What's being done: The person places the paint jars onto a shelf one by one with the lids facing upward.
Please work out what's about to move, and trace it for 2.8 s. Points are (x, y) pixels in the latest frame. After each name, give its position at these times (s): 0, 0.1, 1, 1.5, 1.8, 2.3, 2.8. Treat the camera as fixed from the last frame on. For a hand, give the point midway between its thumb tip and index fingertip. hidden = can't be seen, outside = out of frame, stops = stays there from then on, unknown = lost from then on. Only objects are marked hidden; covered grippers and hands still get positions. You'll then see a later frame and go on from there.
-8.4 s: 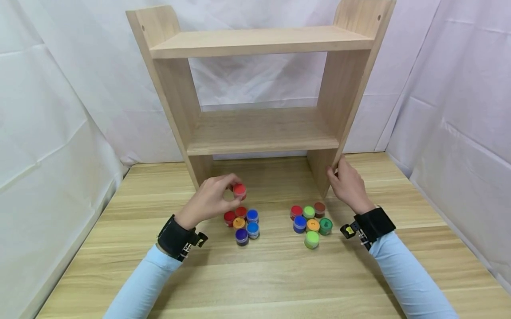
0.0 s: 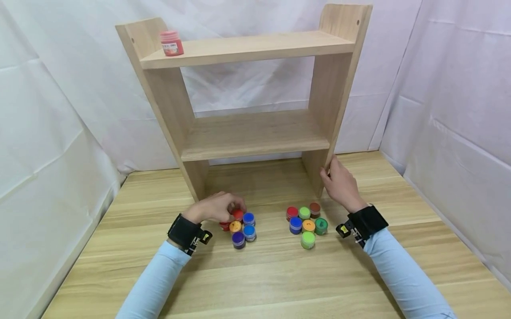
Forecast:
orange-red paint jar: (238, 215) (239, 215) (243, 209) (243, 207) (239, 195) (229, 178) (226, 171)
left hand: (238, 217) (239, 218) (246, 213) (245, 209) (241, 200) (230, 179) (226, 173)

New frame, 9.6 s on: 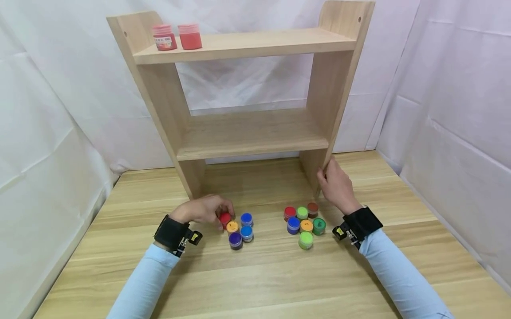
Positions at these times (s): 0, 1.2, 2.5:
dark red paint jar: (225, 219) (231, 201) (221, 169)
left hand: (226, 225) (232, 205) (223, 170)

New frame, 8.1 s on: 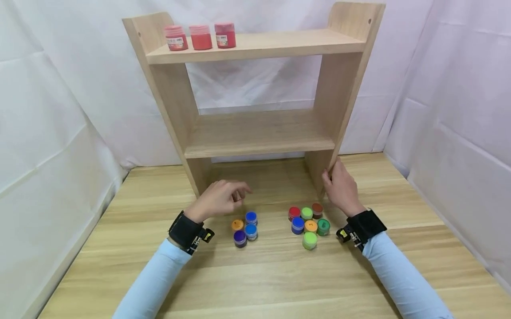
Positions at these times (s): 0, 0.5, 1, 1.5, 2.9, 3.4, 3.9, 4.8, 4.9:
blue paint jar: (251, 218) (251, 218) (251, 218) (252, 219) (242, 208) (245, 200) (243, 186) (237, 172) (237, 172)
left hand: (245, 199) (243, 215) (252, 212) (257, 220) (244, 211) (246, 202) (244, 187) (238, 175) (239, 173)

